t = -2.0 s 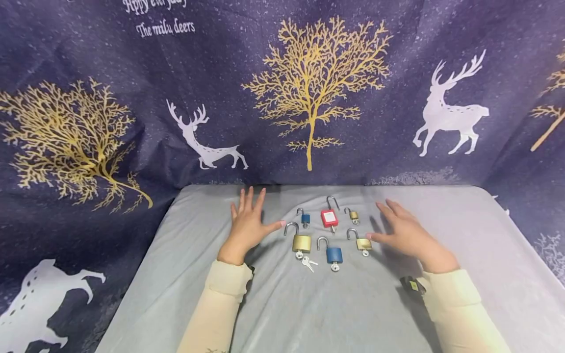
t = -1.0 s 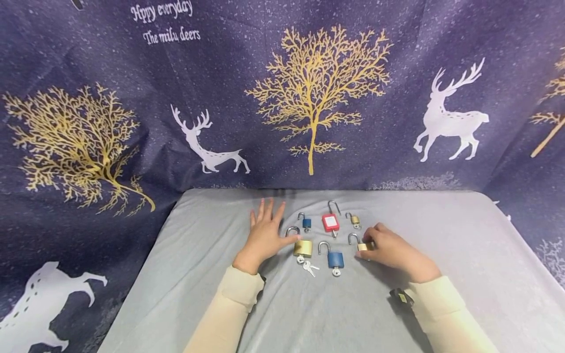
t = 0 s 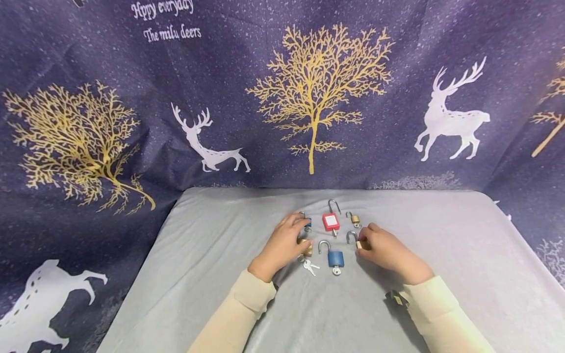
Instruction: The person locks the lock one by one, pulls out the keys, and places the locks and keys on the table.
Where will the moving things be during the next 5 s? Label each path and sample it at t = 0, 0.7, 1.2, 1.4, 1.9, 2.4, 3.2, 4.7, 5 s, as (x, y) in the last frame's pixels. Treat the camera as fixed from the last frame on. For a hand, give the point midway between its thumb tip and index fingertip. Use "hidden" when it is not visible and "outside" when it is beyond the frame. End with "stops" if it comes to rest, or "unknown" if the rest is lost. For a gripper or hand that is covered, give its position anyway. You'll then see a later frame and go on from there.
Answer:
medium brass padlock: (359, 245) (350, 244) (337, 250) (336, 250) (333, 244) (330, 237) (328, 240) (325, 237) (322, 231)
left hand: (311, 231) (323, 232) (325, 235) (324, 237) (320, 236) (317, 229) (317, 230) (320, 227) (314, 223)
right hand: (359, 249) (348, 250) (335, 256) (333, 256) (330, 247) (327, 239) (327, 240) (326, 236) (328, 233)

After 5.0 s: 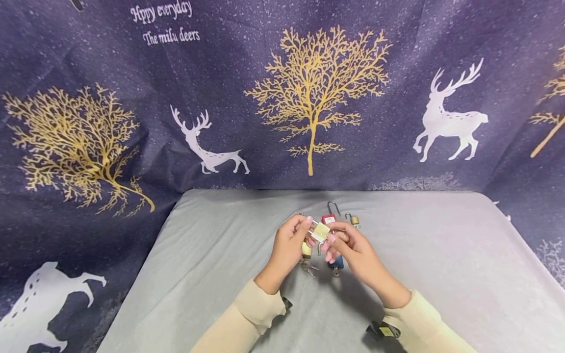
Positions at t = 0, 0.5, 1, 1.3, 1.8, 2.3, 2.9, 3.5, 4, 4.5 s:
medium brass padlock: (320, 232) (322, 233) (322, 233) (323, 232) (316, 229) (301, 224) (282, 209) (269, 207) (258, 208) (249, 215)
single silver key: hidden hidden hidden hidden (327, 233) (339, 224) (366, 209) (378, 203) (389, 202) (392, 209)
left hand: (313, 224) (314, 225) (314, 226) (314, 226) (308, 221) (296, 215) (281, 204) (266, 207) (257, 208) (247, 214)
right hand: (327, 234) (330, 238) (331, 237) (331, 236) (330, 234) (338, 223) (367, 211) (381, 207) (391, 208) (395, 214)

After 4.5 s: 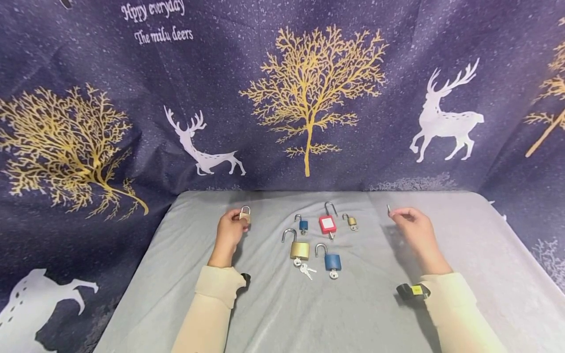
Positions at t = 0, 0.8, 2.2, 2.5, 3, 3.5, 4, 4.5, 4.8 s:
single silver key: (389, 210) (391, 225) hidden hidden hidden hidden hidden hidden hidden
left hand: (244, 216) (243, 225) (270, 232) (281, 239) (295, 250) (299, 255) (299, 254) (299, 250) (300, 245)
right hand: (392, 214) (396, 229) (394, 217) (390, 214) (386, 211) (383, 212) (382, 215) (380, 216) (372, 217)

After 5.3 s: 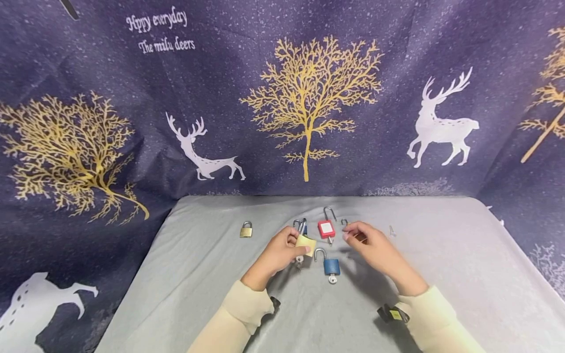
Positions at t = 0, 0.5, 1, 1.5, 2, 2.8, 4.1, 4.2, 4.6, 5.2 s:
large brass padlock: (305, 245) (313, 245) (319, 247) (315, 250) (317, 250) (321, 250) stops
bunch of silver keys: (299, 261) (308, 260) (317, 262) (320, 264) (325, 264) (330, 265) (335, 264) stops
left hand: (304, 246) (311, 245) (314, 241) (304, 235) (304, 232) (308, 234) (312, 241) (313, 241) (315, 242) (319, 246)
right hand: (343, 234) (318, 250) (320, 250) (318, 252) (317, 250) (321, 245) stops

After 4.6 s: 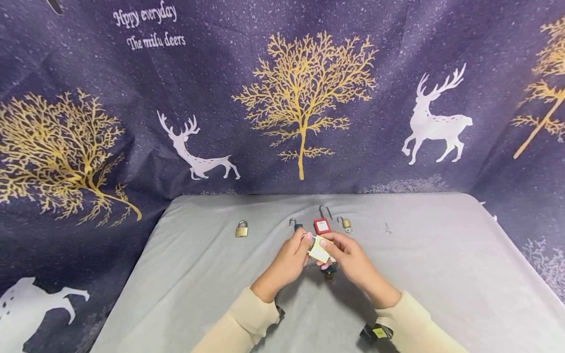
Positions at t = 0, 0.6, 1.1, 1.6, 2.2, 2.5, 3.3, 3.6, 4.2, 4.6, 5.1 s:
large brass padlock: (320, 249) (319, 248) (315, 240) (312, 237) (311, 237) (311, 236) (303, 232) (299, 231) (291, 228) (278, 223) (262, 218)
bunch of silver keys: (331, 261) (331, 258) (328, 244) (325, 242) (324, 240) (324, 240) (321, 240) (321, 240) (327, 235) (336, 230) (346, 222)
left hand: (311, 241) (315, 245) (308, 237) (306, 233) (306, 234) (305, 233) (299, 227) (295, 228) (287, 225) (273, 217) (255, 211)
right hand: (316, 243) (319, 240) (324, 239) (322, 242) (322, 242) (321, 242) (318, 238) (322, 239) (329, 235) (336, 229) (348, 221)

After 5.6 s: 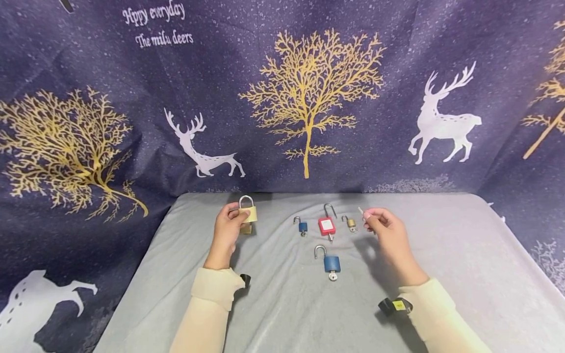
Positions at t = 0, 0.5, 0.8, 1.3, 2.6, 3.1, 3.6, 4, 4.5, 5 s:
large brass padlock: (249, 215) (229, 218) (227, 223) (225, 227) stops
bunch of silver keys: (364, 216) (374, 213) (379, 213) (391, 213) (404, 220) (401, 225) (402, 227) (401, 228) (399, 230) hidden
left hand: (243, 208) (226, 212) (224, 217) (220, 222) (228, 216) (263, 223) (282, 227) (293, 228) (301, 230) (301, 231)
right hand: (365, 214) (375, 210) (380, 208) (393, 208) (407, 219) (405, 225) (407, 224) (406, 217) (401, 213) (392, 216)

